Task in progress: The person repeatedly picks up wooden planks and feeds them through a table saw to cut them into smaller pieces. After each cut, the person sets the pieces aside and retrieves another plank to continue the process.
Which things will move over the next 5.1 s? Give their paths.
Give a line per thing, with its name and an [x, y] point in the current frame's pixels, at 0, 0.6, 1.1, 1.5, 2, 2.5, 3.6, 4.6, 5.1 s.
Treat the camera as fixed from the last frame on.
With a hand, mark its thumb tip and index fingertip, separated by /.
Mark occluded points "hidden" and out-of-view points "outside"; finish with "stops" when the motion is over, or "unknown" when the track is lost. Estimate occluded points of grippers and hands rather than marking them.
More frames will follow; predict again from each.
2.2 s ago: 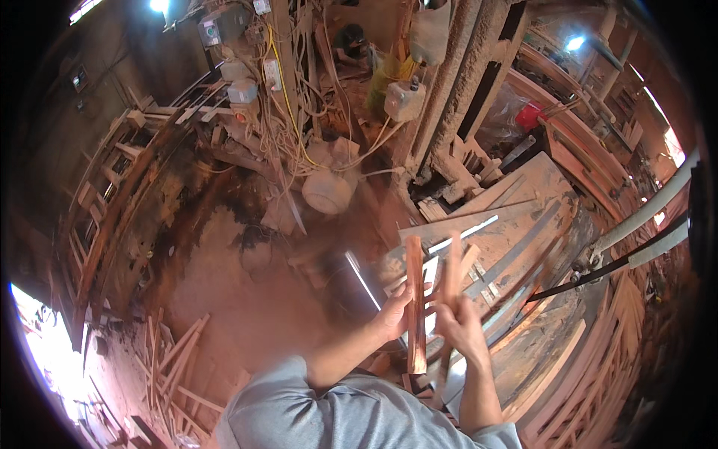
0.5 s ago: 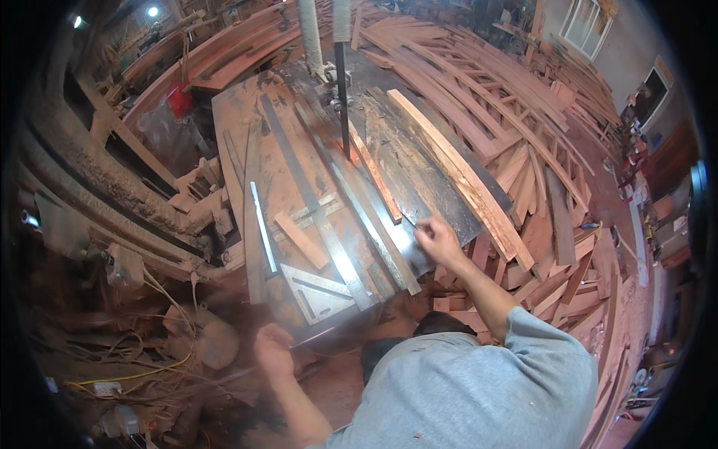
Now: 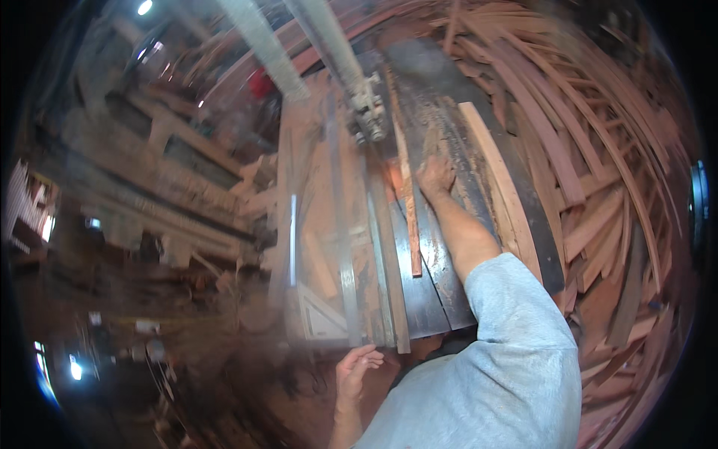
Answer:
thin wood sliver: [432, 152] [354, 323] hidden hidden hidden hidden hidden hidden hidden
narrow rough-edged wood strip: [408, 191] [406, 193] [428, 212] [434, 246] [440, 246] [453, 250] [550, 229] hidden hidden
tapered wooden plank: [499, 185] [499, 185] [499, 185] [499, 185] [499, 185] [499, 185] [499, 185] [521, 232] [506, 252]
left hand: [361, 357]/[368, 347] [372, 337]/[365, 324] [303, 377]/[303, 374] [176, 312]/[181, 310] [354, 343]/[360, 334] [438, 343]/[437, 330] [449, 334]/[451, 330] [462, 354]/[462, 347] [487, 347]/[489, 342]
right hand: [421, 169]/[433, 162] [401, 282]/[409, 273] [449, 259]/[441, 261] [465, 308]/[444, 311] [455, 319]/[441, 316] [465, 327]/[458, 334] [521, 336]/[521, 329] [513, 333]/[518, 323] [513, 323]/[515, 323]

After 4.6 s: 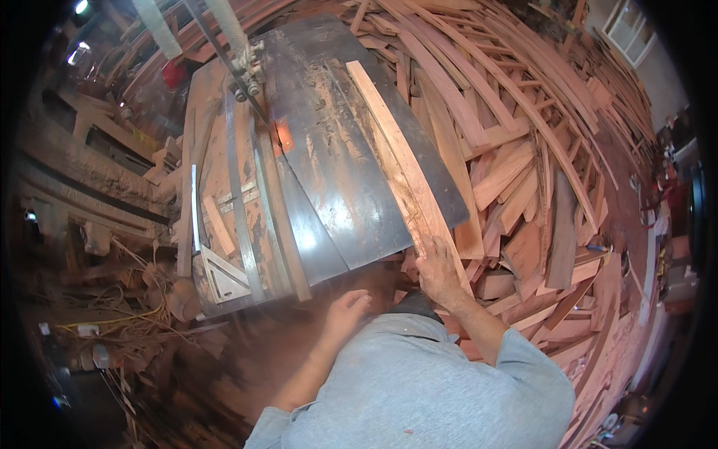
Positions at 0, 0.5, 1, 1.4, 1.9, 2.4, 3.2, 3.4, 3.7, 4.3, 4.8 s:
tapered wooden plank: [401, 163] [387, 183] [515, 162] hidden hidden hidden hidden hidden hidden hidden hidden
long pale curved plank: [415, 175] [415, 175] [415, 175] [403, 189] [396, 167] [386, 177] [392, 176] [381, 195] [346, 259] [334, 349] [368, 358]
left hand: [367, 297]/[368, 292] [390, 285]/[394, 282] [387, 291]/[389, 286] [408, 287]/[408, 280] [330, 305]/[331, 303] [309, 304]/[322, 297] [360, 316]/[363, 307] [379, 312]/[372, 294] [379, 372]/[359, 348] [380, 443]/[333, 415] outside
right hand: [419, 269]/[421, 258] [412, 256]/[416, 257] [482, 245]/[500, 232] [421, 263]/[412, 257] [417, 275]/[424, 262] [285, 261]/[297, 237] [383, 172]/[397, 164] [378, 160]/[379, 166] [355, 197]/[334, 205] [343, 215]/[314, 228] [369, 186]/[316, 202]

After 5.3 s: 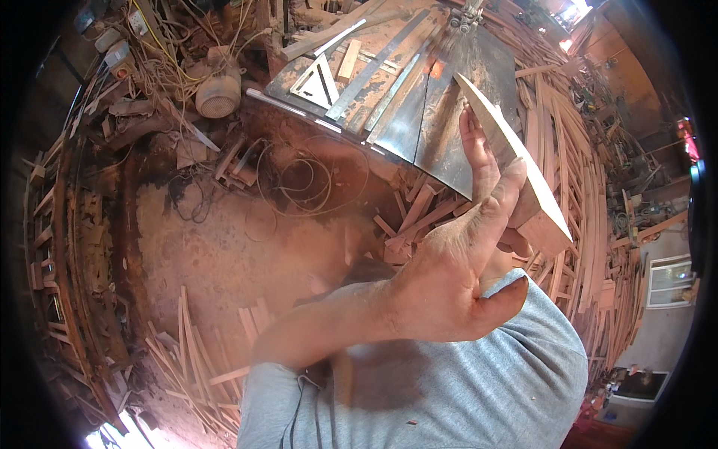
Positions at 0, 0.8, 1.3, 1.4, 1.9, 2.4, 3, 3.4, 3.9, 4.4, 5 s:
long pale curved plank: [514, 157] [425, 168] [370, 177] [372, 164] [382, 146] [384, 143] [387, 137] [393, 129] [400, 116] [409, 98] [413, 98]
left hand: [510, 274]/[509, 153] [374, 279]/[367, 240] [304, 329]/[292, 313] [310, 316]/[296, 300] [323, 291]/[307, 273] [332, 284]/[315, 265] [336, 271]/[318, 252] [344, 253]/[328, 236] [350, 233]/[343, 222] [375, 198]/[360, 185] [346, 215]/[365, 179]
right hand: [511, 115]/[485, 91] [450, 135]/[426, 136] [409, 132]/[411, 130] [404, 122]/[408, 119] [411, 109]/[418, 101] [413, 107]/[416, 99] [418, 104]/[418, 94] [420, 100]/[417, 89] [405, 132]/[407, 118] [413, 113]/[413, 102] [417, 112]/[415, 102]

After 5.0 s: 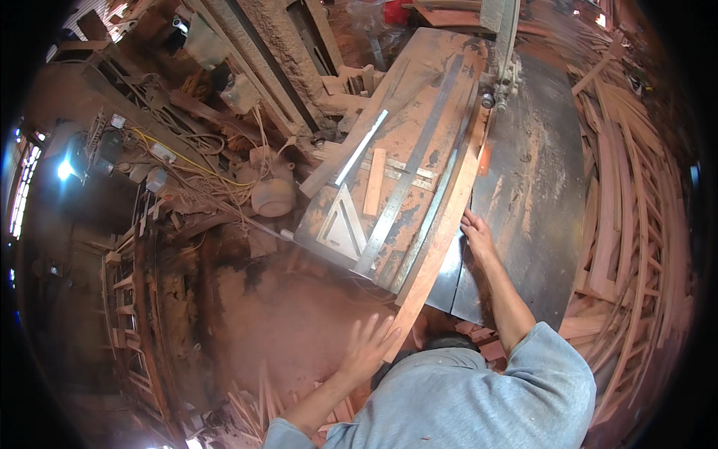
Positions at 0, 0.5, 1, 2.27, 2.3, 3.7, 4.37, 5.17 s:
long pale curved plank: [451, 224] [446, 215] [444, 207] [444, 188] [446, 186] [460, 130] [470, 103] [508, 158]
thin pale wood strip: hidden hidden hidden hidden hidden [477, 127] [494, 109] [524, 109]
left hand: [384, 359]/[400, 330] [393, 331]/[410, 309] [403, 314]/[422, 283] [418, 264]/[437, 234] [420, 260]/[438, 231] [449, 184]/[461, 154] [469, 147]/[468, 125] [364, 255]/[363, 246]
right hand: [464, 225]/[462, 207] [467, 216]/[464, 201] [473, 189]/[468, 180] [484, 172]/[470, 170] [484, 170]/[470, 169] [474, 114]/[481, 107] [496, 101]/[498, 96] [521, 173]/[514, 177]

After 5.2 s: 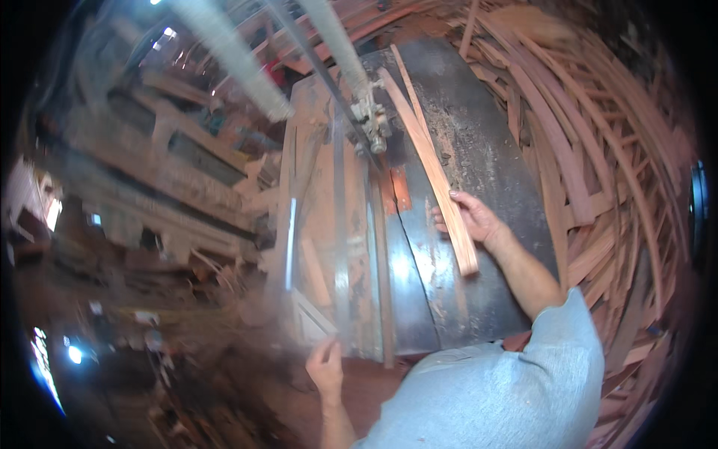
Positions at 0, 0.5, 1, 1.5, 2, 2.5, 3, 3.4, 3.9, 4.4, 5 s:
long pale curved plank: [433, 168] [446, 307] outside outside outside stops
left hand: [337, 344]/[333, 336] [423, 395]/[377, 367] outside outside outside [471, 421]/[472, 412] [468, 442]/[470, 435] [462, 431]/[458, 425] outside outside outside
right hand: [445, 190]/[441, 195] [424, 297]/[426, 295] outside outside outside/[312, 446] outside outside outside outside outside outside

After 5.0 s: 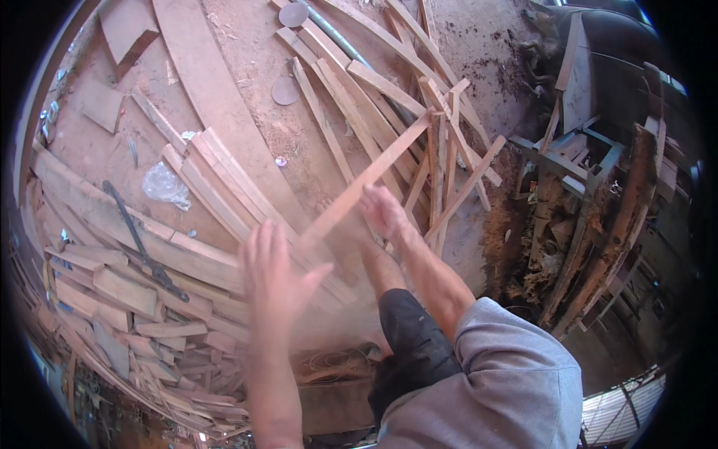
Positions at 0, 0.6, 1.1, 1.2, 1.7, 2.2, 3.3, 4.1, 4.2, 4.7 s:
long pale plank with knot: [370, 177] [305, 325] outside outside outside outside outside outside outside outside
left hand: [312, 268]/[281, 229] [329, 410]/[299, 406] outside outside outside outside/[347, 448] [327, 448]/[334, 440] outside/[312, 445] outside outside/[311, 444]
right hand: [370, 189]/[363, 187] [330, 226]/[326, 239] outside outside outside outside outside outside outside outside

